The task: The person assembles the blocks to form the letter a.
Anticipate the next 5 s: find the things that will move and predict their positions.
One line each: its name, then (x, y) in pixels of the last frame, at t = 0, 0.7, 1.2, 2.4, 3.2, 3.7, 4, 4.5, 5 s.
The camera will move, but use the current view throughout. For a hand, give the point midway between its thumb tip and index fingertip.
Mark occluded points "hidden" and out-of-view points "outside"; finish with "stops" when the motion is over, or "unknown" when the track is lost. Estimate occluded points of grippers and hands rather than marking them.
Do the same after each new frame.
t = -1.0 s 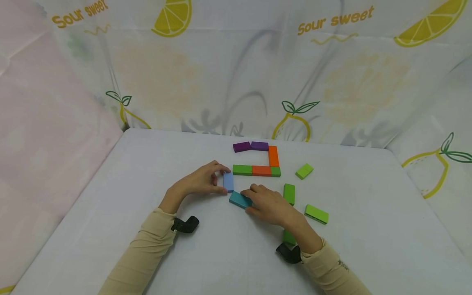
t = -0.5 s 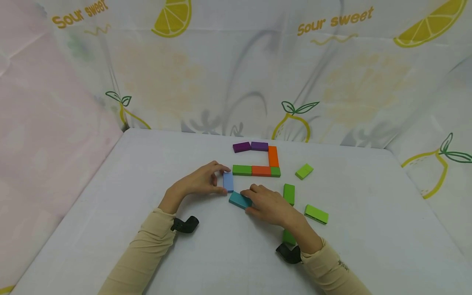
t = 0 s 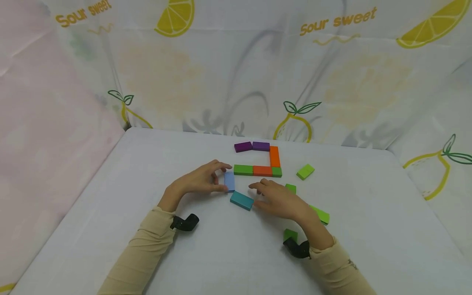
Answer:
green rectangular block: (291, 189) (291, 189) (291, 197) (289, 195) (284, 195) (281, 196) (279, 197) (275, 205) (276, 207)
left hand: (225, 181) (236, 186) (245, 198) (242, 205) stops
right hand: (248, 198) (280, 182) (290, 192) (288, 197) (285, 197) (280, 198) (277, 200) (274, 206) (296, 178)

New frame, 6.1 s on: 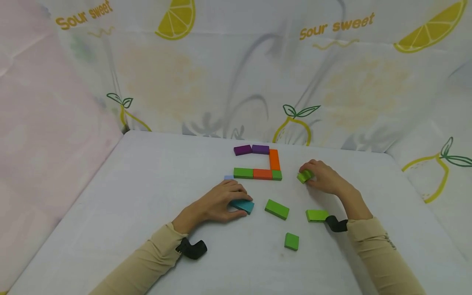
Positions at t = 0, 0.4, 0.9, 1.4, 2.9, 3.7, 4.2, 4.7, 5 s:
lime green rectangular block: (305, 175) (306, 176) (304, 180) (299, 184) (286, 191) (282, 192) stops
right hand: (302, 178) (300, 180) (299, 183) (295, 185) (281, 189) (276, 188) stops

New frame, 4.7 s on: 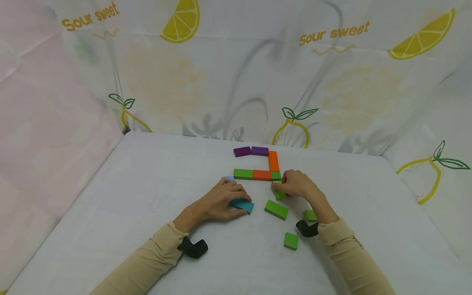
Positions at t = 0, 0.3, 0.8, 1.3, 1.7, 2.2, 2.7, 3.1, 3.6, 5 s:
right hand: (275, 188) (275, 187) (275, 187) (275, 186) (274, 187) (274, 187) (274, 187) (275, 186) (277, 191) (265, 210)

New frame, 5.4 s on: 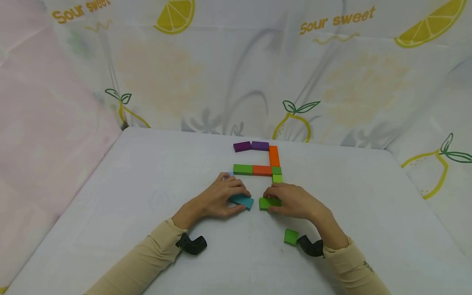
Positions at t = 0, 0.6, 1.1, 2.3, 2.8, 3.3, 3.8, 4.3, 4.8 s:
left hand: (243, 204) (243, 204) (243, 204) (244, 202) (242, 201) (242, 202) (243, 201) (255, 201) (259, 205)
right hand: (263, 207) (261, 206) (260, 207) (258, 207) (257, 207) (258, 207) (269, 207) (283, 229) (287, 239)

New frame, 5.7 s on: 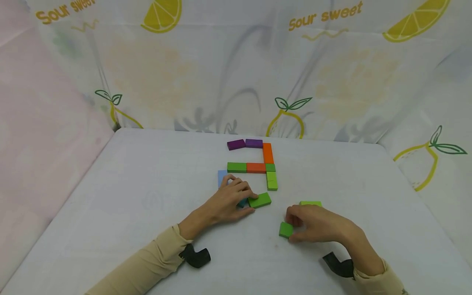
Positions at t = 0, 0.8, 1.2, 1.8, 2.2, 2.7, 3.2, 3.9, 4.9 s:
small green square block: (286, 230) (284, 212) (283, 206) (282, 200) (279, 197) (276, 197) (274, 196) stops
right hand: (287, 235) (285, 217) (284, 210) (283, 203) (279, 201) (276, 201) (275, 200) stops

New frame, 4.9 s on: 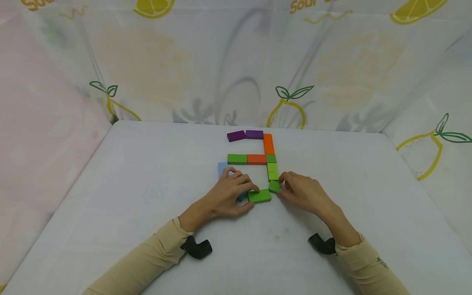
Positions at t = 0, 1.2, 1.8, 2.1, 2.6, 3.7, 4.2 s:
lime green rectangular block: hidden (312, 197) (307, 196) (303, 195) (299, 193) hidden (291, 191)
left hand: (251, 197) (220, 171) stops
right hand: (276, 189) (305, 201) (300, 200) (298, 198) (293, 196) unknown

